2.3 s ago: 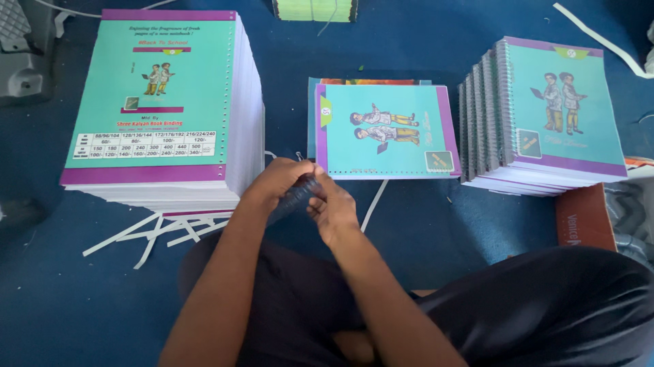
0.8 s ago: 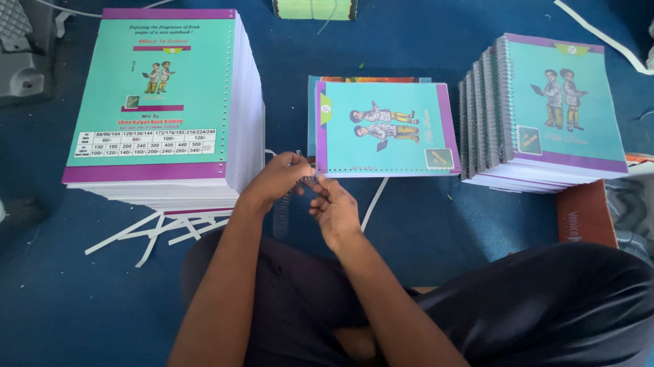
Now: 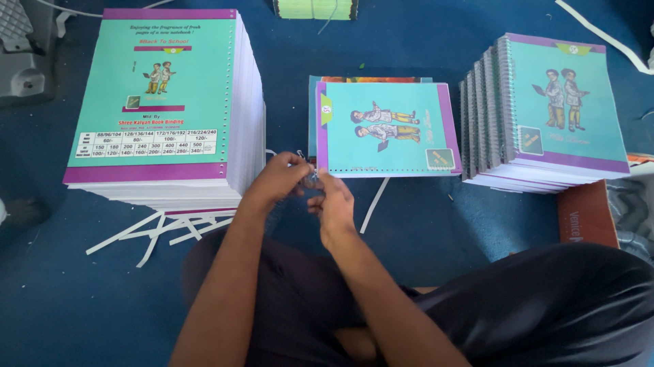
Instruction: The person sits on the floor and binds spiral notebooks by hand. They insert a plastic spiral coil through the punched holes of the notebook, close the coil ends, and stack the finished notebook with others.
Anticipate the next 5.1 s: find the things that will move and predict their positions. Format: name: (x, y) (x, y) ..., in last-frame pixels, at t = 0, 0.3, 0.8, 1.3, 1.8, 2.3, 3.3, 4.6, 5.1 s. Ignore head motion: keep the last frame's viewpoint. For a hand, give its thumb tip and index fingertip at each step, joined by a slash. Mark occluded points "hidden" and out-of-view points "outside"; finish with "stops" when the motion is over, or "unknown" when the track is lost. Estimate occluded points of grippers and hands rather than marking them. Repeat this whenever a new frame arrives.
left hand: (313, 165)/(310, 168) (316, 174)/(312, 159) (313, 174)/(311, 161) (318, 163)/(321, 174) (321, 159)/(322, 174) (318, 159)/(319, 171) (314, 172)/(310, 162) (318, 177)/(312, 161) (321, 172)/(313, 166)

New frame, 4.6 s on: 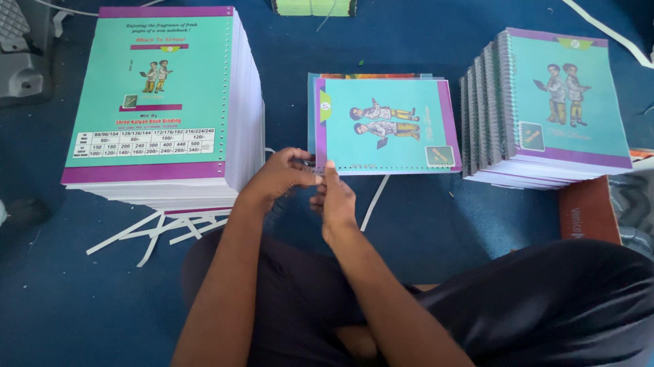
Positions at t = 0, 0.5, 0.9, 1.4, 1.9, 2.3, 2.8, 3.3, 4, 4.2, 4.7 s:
left hand: (318, 175)/(312, 159) (321, 170)/(313, 164) (315, 159)/(310, 173) (317, 159)/(311, 167) (318, 159)/(310, 169) (319, 178)/(308, 156) (319, 176)/(314, 161) (321, 172)/(313, 160) (319, 169)/(307, 165) (321, 162)/(311, 170) (317, 166)/(310, 168)
right hand: (331, 165)/(319, 181) (328, 170)/(328, 176) (326, 178)/(322, 178) (336, 170)/(325, 178) (332, 172)/(329, 170) (330, 166)/(328, 172) (330, 165)/(327, 173) (332, 166)/(321, 178) (339, 165)/(323, 176) (333, 173)/(331, 167) (332, 173)/(335, 167)

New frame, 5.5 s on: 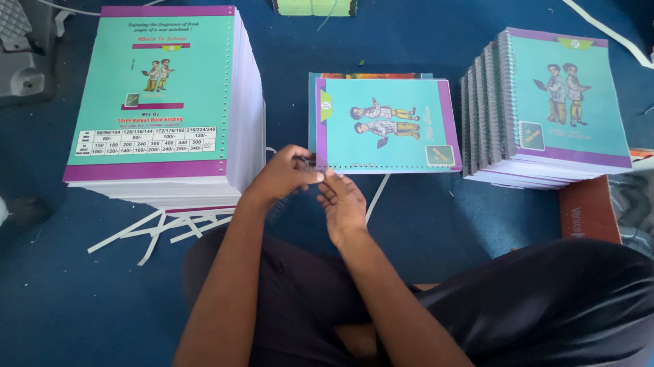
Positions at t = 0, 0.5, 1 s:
right hand: (332, 173)/(331, 174) (341, 165)/(331, 177) (346, 163)/(331, 175)

